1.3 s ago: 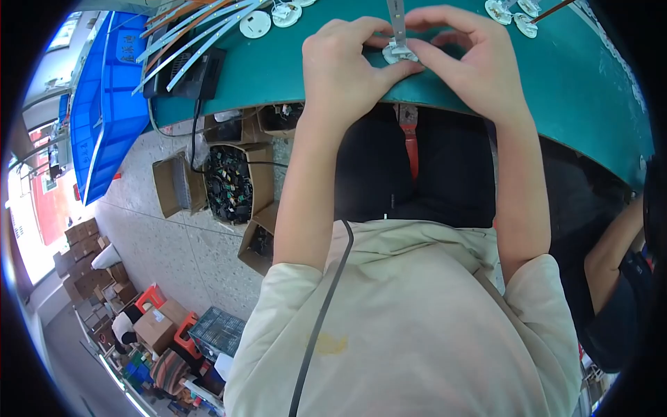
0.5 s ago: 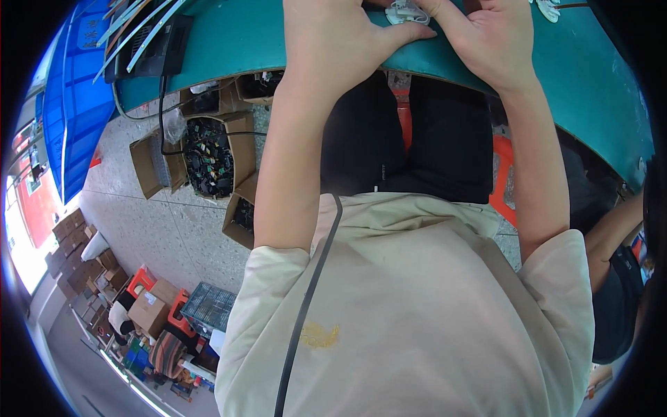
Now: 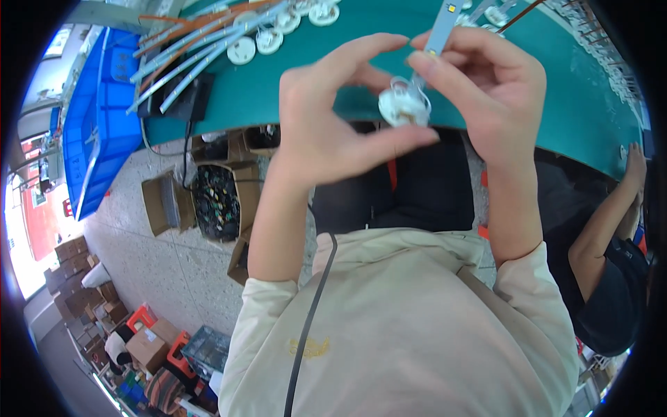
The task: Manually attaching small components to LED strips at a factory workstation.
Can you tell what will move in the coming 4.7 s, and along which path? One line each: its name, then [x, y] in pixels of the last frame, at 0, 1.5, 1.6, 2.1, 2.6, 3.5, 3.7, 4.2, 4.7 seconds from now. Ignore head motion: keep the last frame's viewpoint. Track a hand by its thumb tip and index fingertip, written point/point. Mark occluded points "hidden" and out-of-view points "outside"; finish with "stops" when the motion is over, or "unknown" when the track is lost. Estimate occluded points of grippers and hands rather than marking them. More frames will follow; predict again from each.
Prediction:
LED strip with round white base: [436, 44] [581, 58] [599, 57] hidden hidden outside stops
LED strip with round white base: hidden hidden hidden hidden hidden hidden hidden [216, 16] outside
left hand: [424, 133]/[403, 40] [585, 144]/[590, 79] [598, 137]/[602, 66] unknown
right hand: [426, 64]/[425, 41] [603, 91]/[609, 67] unknown

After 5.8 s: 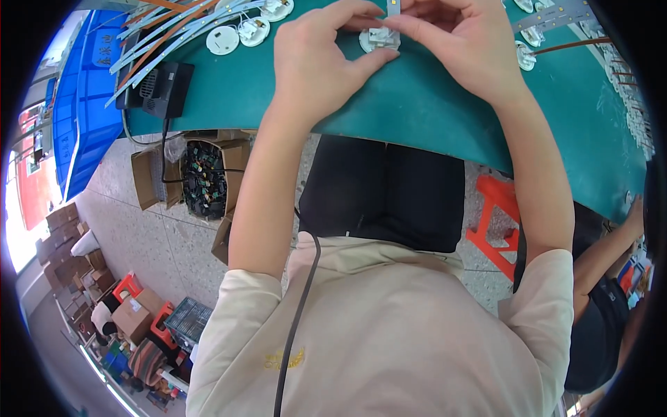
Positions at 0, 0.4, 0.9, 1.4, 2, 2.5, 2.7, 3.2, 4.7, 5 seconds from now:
LED strip with round white base: [392, 15] [387, 28] [395, 21] [400, 19] outside outside outside outside outside outside
left hand: [406, 46]/[390, 4] [377, 49]/[380, 20] [391, 41]/[396, 23] [393, 41]/[392, 4] [391, 59]/[379, 17] [385, 51]/[378, 22] [388, 51]/[377, 25] [379, 48]/[373, 31] [396, 56]/[381, 23] [393, 55]/[384, 24]
right hand: [398, 22]/[400, 15] [393, 26]/[396, 1] [393, 24]/[394, 16] [393, 33]/[390, 25] [404, 32]/[402, 19] [404, 30]/[406, 21] [395, 32]/[400, 25] stops

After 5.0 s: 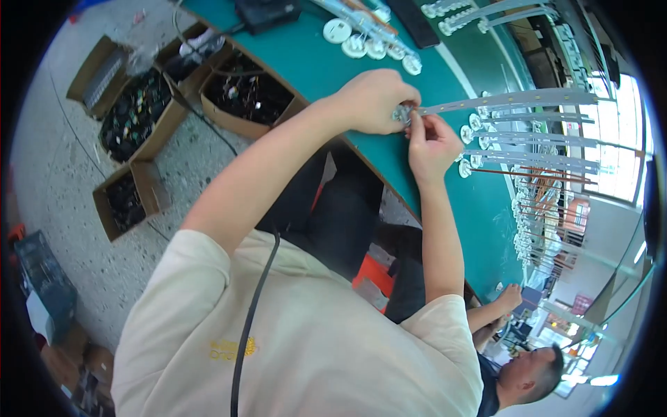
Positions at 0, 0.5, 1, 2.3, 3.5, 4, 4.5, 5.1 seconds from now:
LED strip with round white base: [495, 101] [518, 274] [530, 199] [561, 186] hidden hidden hidden hidden
LED strip with round white base: hidden [322, 14] [322, 14] [322, 14] [362, 49] [375, 39] [416, 50] [416, 68]
left hand: [401, 126]/[410, 107] [393, 132]/[409, 108] [390, 126]/[399, 111] [396, 128]/[405, 113] [395, 123]/[400, 109] [399, 87]/[395, 80] [407, 103]/[405, 76] [397, 115]/[409, 83]
right hand: [415, 113]/[415, 113] [481, 211]/[486, 209] [495, 178]/[496, 177] [466, 154]/[482, 159] [412, 90]/[414, 81] [406, 88]/[408, 84] [401, 88]/[405, 85] [406, 93]/[407, 88]

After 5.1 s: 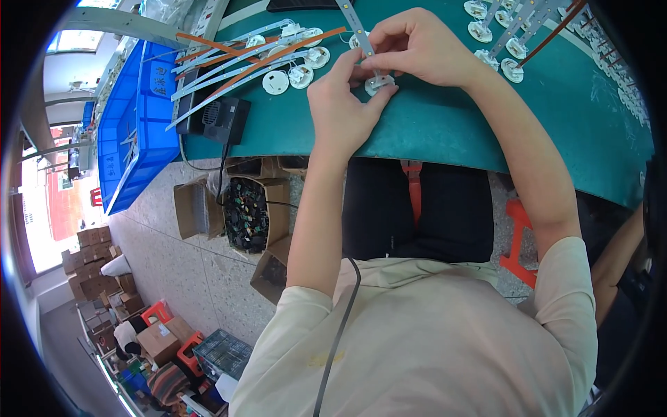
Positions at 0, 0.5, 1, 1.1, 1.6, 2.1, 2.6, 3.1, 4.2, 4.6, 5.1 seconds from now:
LED strip with round white base: [359, 31] [363, 32] [367, 43] [373, 48] [360, 45] [345, 35] [336, 45] [338, 49] [337, 60] [334, 53] [324, 58]
left hand: [392, 86]/[366, 52] [385, 87]/[363, 38] [382, 83]/[368, 45] [380, 82]/[368, 46] [395, 90]/[375, 49] [389, 85]/[381, 49] stops
right hand: [372, 64]/[370, 57] [372, 64]/[371, 58] [375, 72]/[379, 65] [376, 70]/[382, 64] [390, 66]/[391, 62] [397, 62]/[394, 56] [396, 57]/[395, 42] [397, 58]/[402, 50] [396, 57]/[401, 50] [396, 56]/[400, 47] [392, 59]/[396, 51]

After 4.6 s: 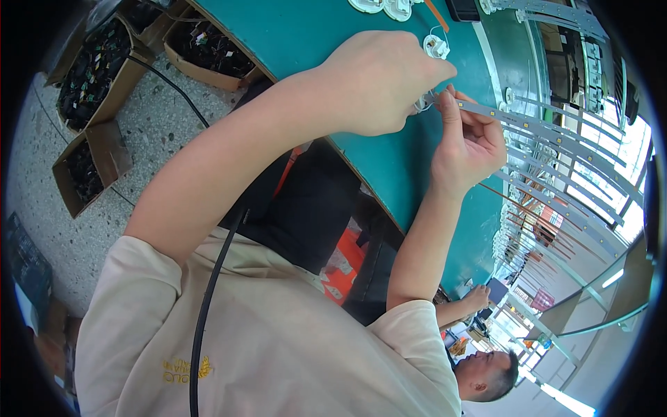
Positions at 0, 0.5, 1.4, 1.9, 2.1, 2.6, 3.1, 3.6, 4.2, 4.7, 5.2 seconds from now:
LED strip with round white base: [532, 127] [534, 127] [552, 132] [567, 131] [581, 201] [527, 288] [525, 299] [544, 215] [544, 211] [532, 197] [552, 218]
right hand: [444, 94]/[455, 95] [439, 92]/[451, 94] [436, 90]/[445, 95] [435, 86]/[442, 95] [447, 112]/[455, 117] [469, 207]/[472, 210] [487, 217]/[491, 219] [491, 172]/[493, 174] [486, 177]/[490, 178] [473, 167]/[484, 170] [494, 187]/[502, 193]

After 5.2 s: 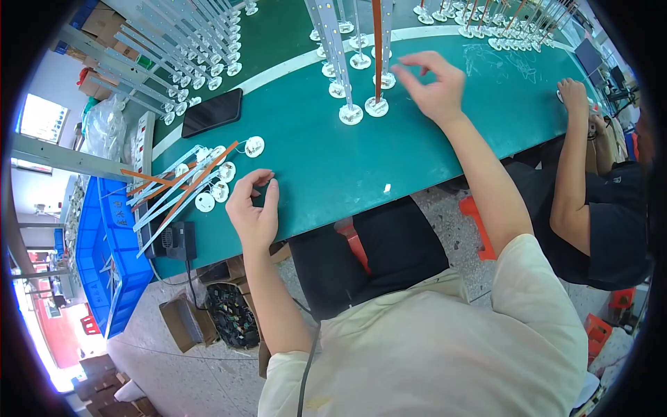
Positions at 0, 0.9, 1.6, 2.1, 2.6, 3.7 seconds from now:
orange-backed LED strip with round white base: [193, 189] [193, 189] [216, 107] [262, 80] [239, 118] [232, 146]
left hand: [274, 182]/[268, 172] [284, 181]/[277, 173] [284, 155]/[261, 141] [294, 144]/[277, 124] [269, 147]/[270, 122] [282, 154]/[278, 125]
right hand: [396, 71]/[405, 60] [239, 155]/[231, 144] [259, 128]/[262, 123] [272, 125]/[268, 118] [273, 120]/[273, 113] [276, 131]/[274, 124]

